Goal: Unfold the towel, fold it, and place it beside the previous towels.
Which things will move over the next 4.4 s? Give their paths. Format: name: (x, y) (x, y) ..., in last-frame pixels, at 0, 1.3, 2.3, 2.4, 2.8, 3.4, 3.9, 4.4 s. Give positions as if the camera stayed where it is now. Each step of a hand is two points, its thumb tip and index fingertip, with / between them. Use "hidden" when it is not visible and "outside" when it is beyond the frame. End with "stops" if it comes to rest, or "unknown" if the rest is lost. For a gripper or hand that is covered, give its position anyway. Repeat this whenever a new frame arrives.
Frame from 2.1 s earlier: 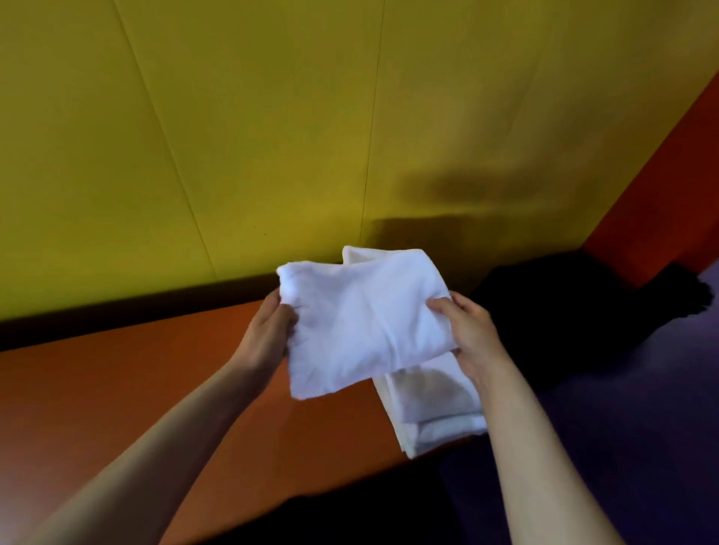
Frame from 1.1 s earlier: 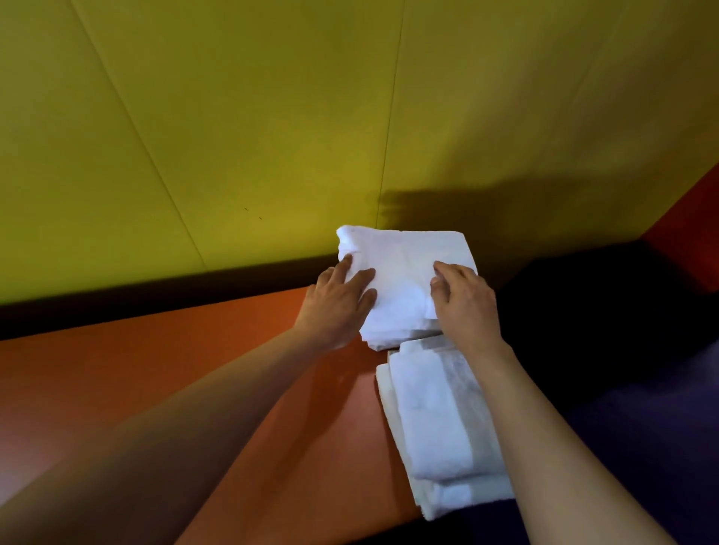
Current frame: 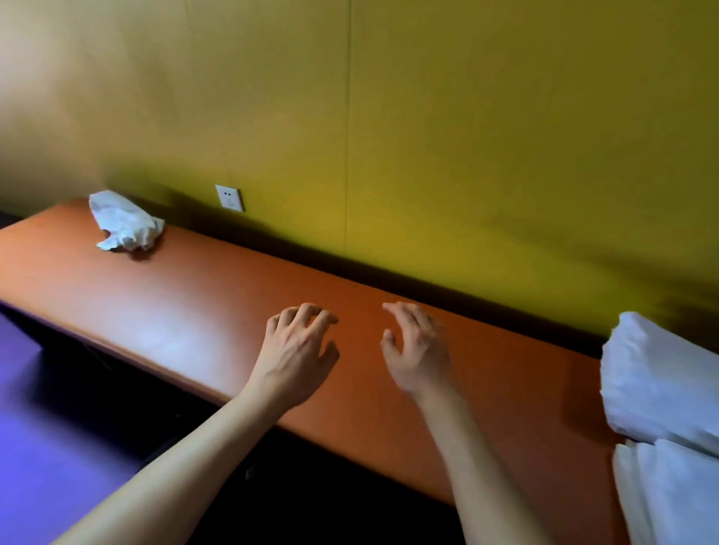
white towel: (126, 221) (126, 221) (160, 273) (171, 282) (225, 325) (288, 368) (315, 351) (282, 354)
left hand: (333, 344)/(331, 323) (130, 262)/(139, 235) (185, 317)/(194, 314) (195, 329)/(206, 327) (257, 380)/(261, 377) (314, 366)/(314, 333) (277, 275)/(280, 281) (301, 300)/(284, 273)
right hand: (390, 331)/(386, 309) (186, 290)/(195, 271) (210, 330)/(214, 304) (221, 343)/(225, 315) (272, 380)/(273, 369) (337, 319)/(324, 309) (368, 280)/(365, 272) (365, 251)/(352, 244)

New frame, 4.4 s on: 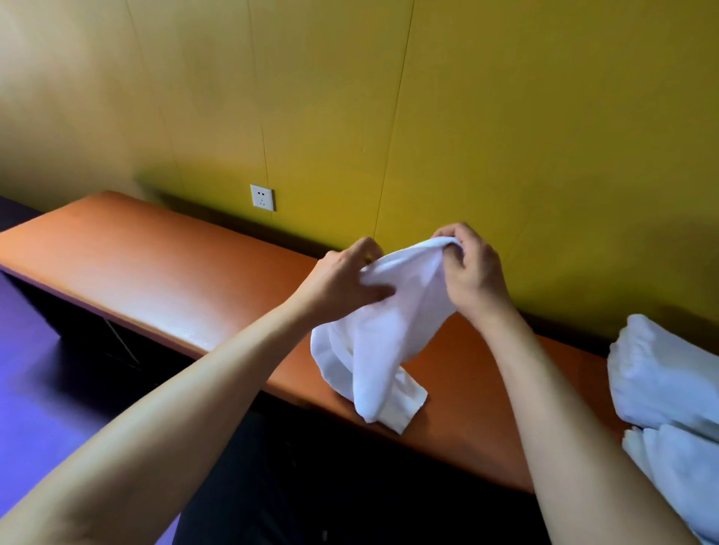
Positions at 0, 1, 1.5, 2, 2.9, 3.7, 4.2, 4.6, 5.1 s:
white towel: (382, 331) (420, 372) (408, 377) (413, 342) (413, 351) (423, 356) (437, 362) (400, 341) (359, 337)
left hand: (390, 288)/(374, 265) (203, 279)/(214, 271) (239, 273)/(250, 268) (305, 258)/(307, 256) (431, 396)/(432, 369) (526, 468)/(530, 456) (540, 428)/(533, 431) (402, 344)/(398, 367) (289, 311)/(296, 328)
right hand: (450, 248)/(435, 242) (714, 303)/(712, 289) (627, 342)/(617, 330) (573, 327)/(567, 323) (524, 384)/(531, 371) (566, 366)/(571, 369) (559, 331)/(560, 339) (462, 277)/(464, 283) (369, 249)/(369, 251)

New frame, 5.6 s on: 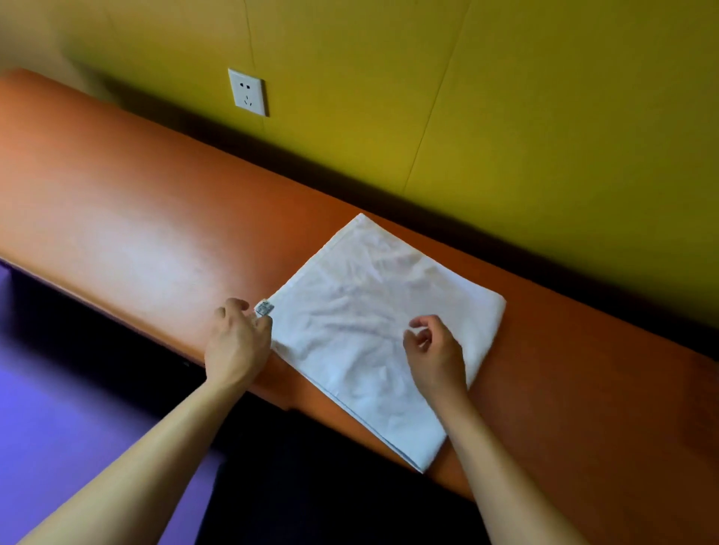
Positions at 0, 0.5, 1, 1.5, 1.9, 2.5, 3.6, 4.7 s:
white towel: (382, 331) (401, 352) (427, 428) (439, 405) (438, 387) (463, 388) (500, 475) (508, 445)
left hand: (261, 318)/(245, 310) (281, 352)/(270, 349) (301, 486)/(306, 450) (344, 337)/(334, 341) (378, 328)/(359, 300) (430, 517)/(466, 446) (474, 445)/(445, 466) (498, 436)/(483, 432)
right hand: (406, 334)/(409, 329) (445, 491)/(438, 450) outside/(549, 541) (577, 423)/(575, 429) (535, 388)/(554, 367) (514, 470)/(520, 443) (558, 481)/(563, 489) (533, 437)/(522, 440)

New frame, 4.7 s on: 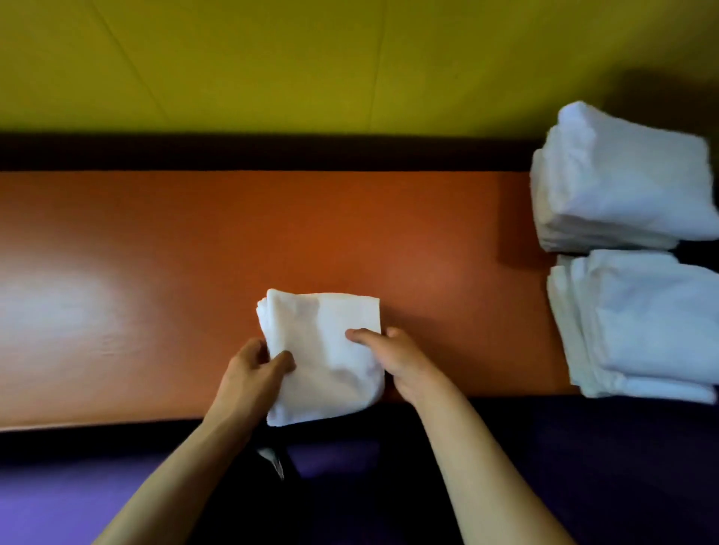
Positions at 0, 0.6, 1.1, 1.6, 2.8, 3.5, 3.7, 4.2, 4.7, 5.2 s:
white towel: (324, 354) (599, 392) outside outside (654, 312) outside outside outside outside (710, 267)
stack of folded white towels: (635, 326) (635, 326) (635, 326) (635, 326) (618, 332) outside outside outside outside (701, 273)
left hand: (293, 358)/(289, 358) (603, 390)/(612, 356) outside (700, 331)/(697, 300) (668, 305)/(650, 287) outside outside outside outside outside
right hand: (344, 335)/(349, 338) (648, 355)/(586, 357) outside outside (714, 319)/(707, 291) outside outside outside outside outside

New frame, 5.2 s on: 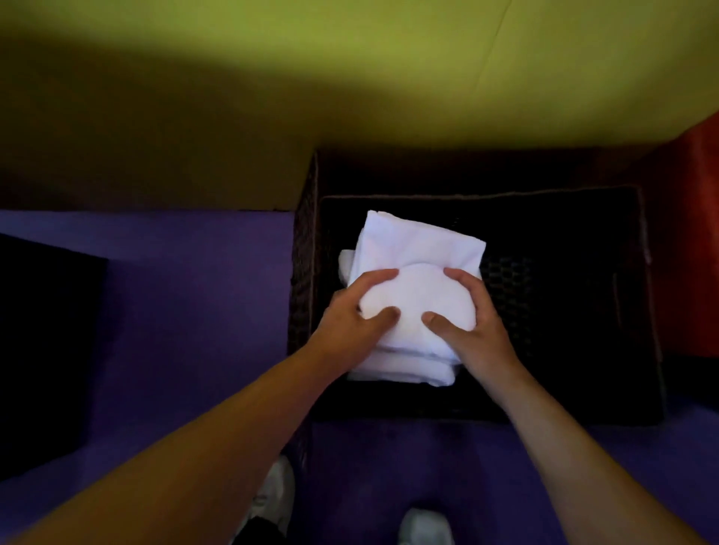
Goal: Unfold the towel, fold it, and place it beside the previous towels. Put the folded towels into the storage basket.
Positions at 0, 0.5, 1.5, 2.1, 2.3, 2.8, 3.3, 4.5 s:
white towel: (416, 292) (388, 303) (383, 282) stops
stack of folded white towels: (411, 301) (387, 309) (383, 285) stops
left hand: (396, 309)/(399, 273) (380, 355)/(379, 303) unknown
right hand: (425, 314)/(447, 272) (387, 347)/(407, 290) unknown

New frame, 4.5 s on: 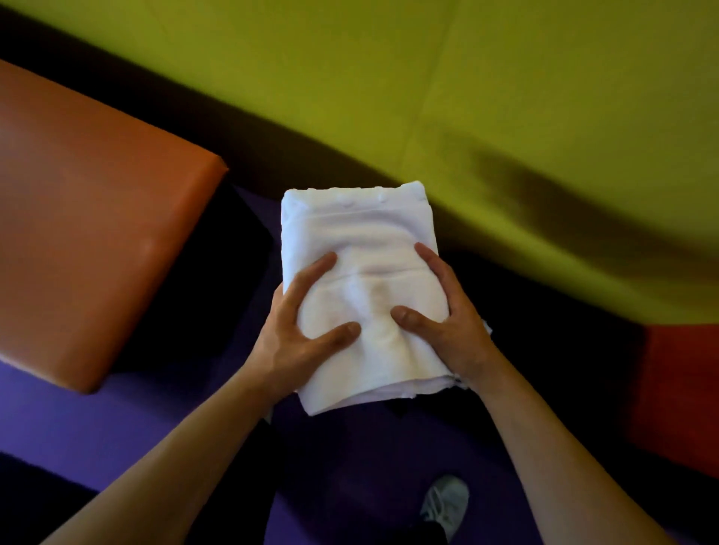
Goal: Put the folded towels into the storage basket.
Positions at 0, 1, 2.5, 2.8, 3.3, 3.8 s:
white towel: (365, 292) (560, 383) (558, 390) (558, 390) hidden hidden
stack of folded white towels: (365, 297) (557, 384) (557, 392) (557, 392) hidden hidden
dark brown wicker basket lid: (419, 323) (419, 323) (435, 312) (437, 358) (492, 341) (495, 350)
left hand: (358, 324)/(330, 255) (540, 392)/(540, 353) (427, 376)/(435, 347) (440, 432)/(469, 403) (448, 397)/(447, 355) (433, 384)/(428, 349)
right hand: (391, 310)/(417, 248) (555, 394)/(582, 372) (514, 360)/(512, 348) (552, 342)/(549, 338) (583, 416)/(584, 415) (584, 440)/(585, 436)

